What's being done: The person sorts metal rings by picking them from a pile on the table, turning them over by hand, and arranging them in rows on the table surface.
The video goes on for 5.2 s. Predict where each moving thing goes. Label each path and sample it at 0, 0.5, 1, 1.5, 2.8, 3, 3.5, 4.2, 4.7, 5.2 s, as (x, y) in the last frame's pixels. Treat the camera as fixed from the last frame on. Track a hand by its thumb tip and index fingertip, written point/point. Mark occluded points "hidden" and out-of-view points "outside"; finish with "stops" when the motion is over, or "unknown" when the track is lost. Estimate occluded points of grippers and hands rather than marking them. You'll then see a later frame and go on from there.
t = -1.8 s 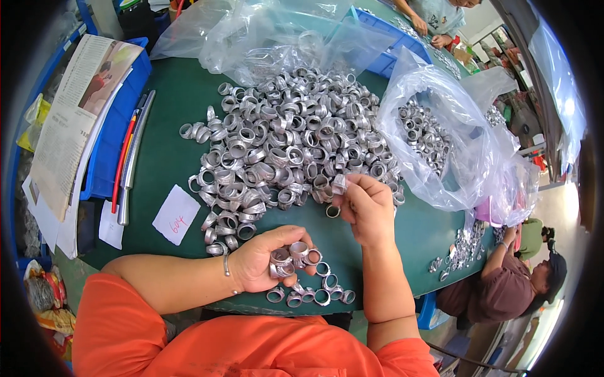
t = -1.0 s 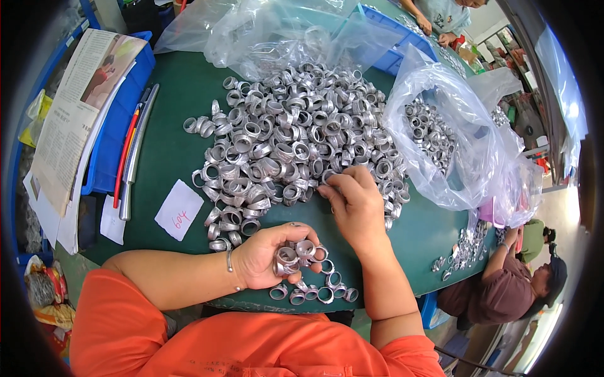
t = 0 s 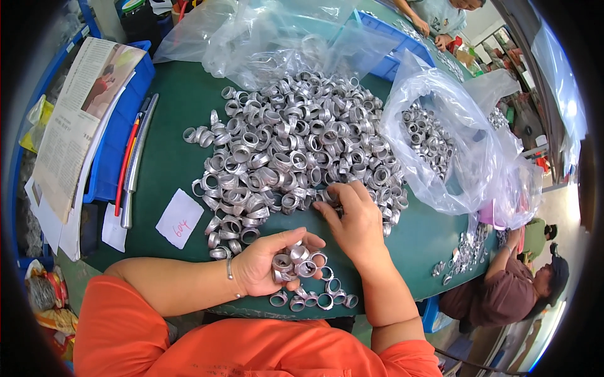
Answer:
bunch of silver metal rings: (293, 264) (293, 264) (293, 263) (296, 264) (343, 207) (423, 135) hidden hidden hidden hidden
silver metal ring: (327, 198) (340, 203) (346, 209) (318, 230) hidden hidden hidden hidden hidden hidden
silver metal ring: hidden hidden hidden hidden hidden hidden (388, 213) (388, 242) (345, 238) (332, 235)
silver metal ring: hidden hidden hidden hidden hidden hidden hidden hidden (402, 211) (387, 219)
left hand: (294, 227)/(319, 245) (293, 228)/(312, 247) (292, 227)/(314, 247) (293, 225)/(318, 242) (346, 169)/(359, 189) (432, 111)/(425, 123) (362, 187)/(364, 179) (355, 241)/(356, 239) (346, 231)/(352, 227) (351, 236)/(348, 236)
right hand: (327, 202)/(334, 194) (345, 197)/(335, 199) (345, 203)/(329, 212) (327, 223)/(317, 215) (430, 165)/(420, 154) (446, 172)/(442, 161) (385, 217)/(395, 213) (387, 235)/(385, 226) (400, 214)/(404, 207) (392, 218)/(386, 214)

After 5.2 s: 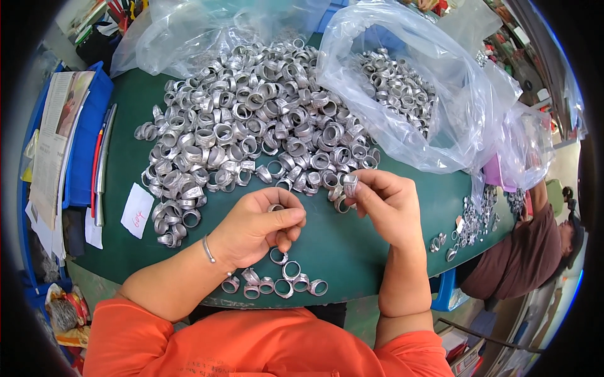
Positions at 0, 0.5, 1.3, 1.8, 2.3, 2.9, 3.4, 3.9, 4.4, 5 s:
silver metal ring: (277, 210) (278, 209) (277, 210) (278, 212) (275, 203) (275, 205) (274, 203) (273, 205) (273, 202) (286, 232)
silver metal ring: (350, 186) (318, 211) hidden hidden hidden hidden hidden hidden hidden hidden
silver metal ring: hidden hidden (330, 187) (306, 210) hidden hidden hidden hidden hidden hidden
silver metal ring: hidden hidden hidden hidden (340, 188) (352, 201) hidden hidden hidden hidden
silver metal ring: hidden hidden hidden hidden hidden hidden (356, 198) (376, 204) (353, 202) (344, 216)
silver metal ring: hidden hidden hidden hidden hidden hidden (344, 205) (344, 205) (340, 198) (318, 216)
left hand: (299, 209)/(297, 209) (301, 206)/(305, 205) (299, 204)/(301, 205) (308, 215)/(305, 198) (293, 200)/(290, 201) (296, 207)/(290, 204) (295, 205)/(289, 202) (294, 207)/(287, 203) (295, 204)/(289, 201) (299, 199)/(318, 211)
right hand: (356, 184)/(349, 180) (326, 208)/(323, 196) (335, 197)/(339, 189) (322, 200)/(319, 199) (344, 189)/(350, 185) (353, 204)/(346, 185) (364, 202)/(366, 190) (374, 206)/(359, 197) (342, 208)/(352, 192) (330, 226)/(329, 200)

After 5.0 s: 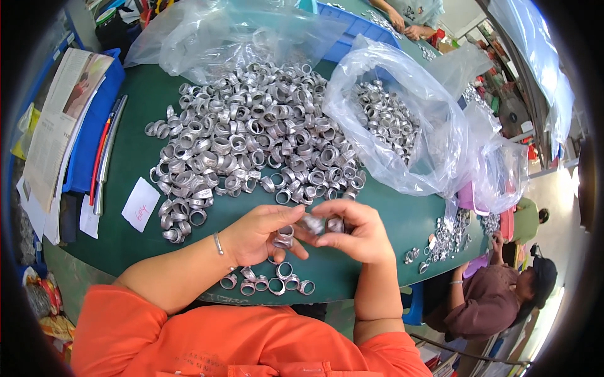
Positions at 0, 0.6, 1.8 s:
silver metal ring: (284, 237) (273, 228) (277, 233)
silver metal ring: hidden (326, 194) (341, 192)
left hand: (298, 208)/(312, 220) (288, 199)/(288, 204) (290, 204)/(293, 216)
right hand: (323, 234)/(323, 212) (329, 191)/(326, 186) (340, 191)/(329, 189)

